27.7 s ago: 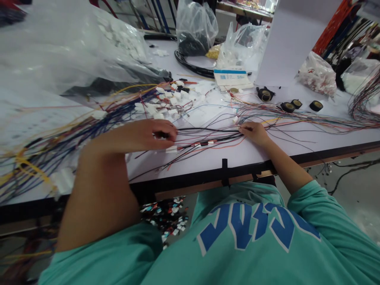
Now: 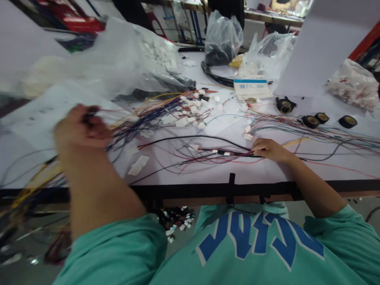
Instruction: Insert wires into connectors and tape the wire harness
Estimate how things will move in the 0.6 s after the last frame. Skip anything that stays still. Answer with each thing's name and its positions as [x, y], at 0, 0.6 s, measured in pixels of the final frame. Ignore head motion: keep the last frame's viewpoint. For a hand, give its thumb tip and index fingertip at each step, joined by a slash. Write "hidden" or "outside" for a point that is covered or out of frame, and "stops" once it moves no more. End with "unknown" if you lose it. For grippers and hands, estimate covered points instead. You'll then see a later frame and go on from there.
black wire connector: [90, 116] [175, 115]
left hand: [99, 96]/[116, 102] [169, 105]/[177, 112]

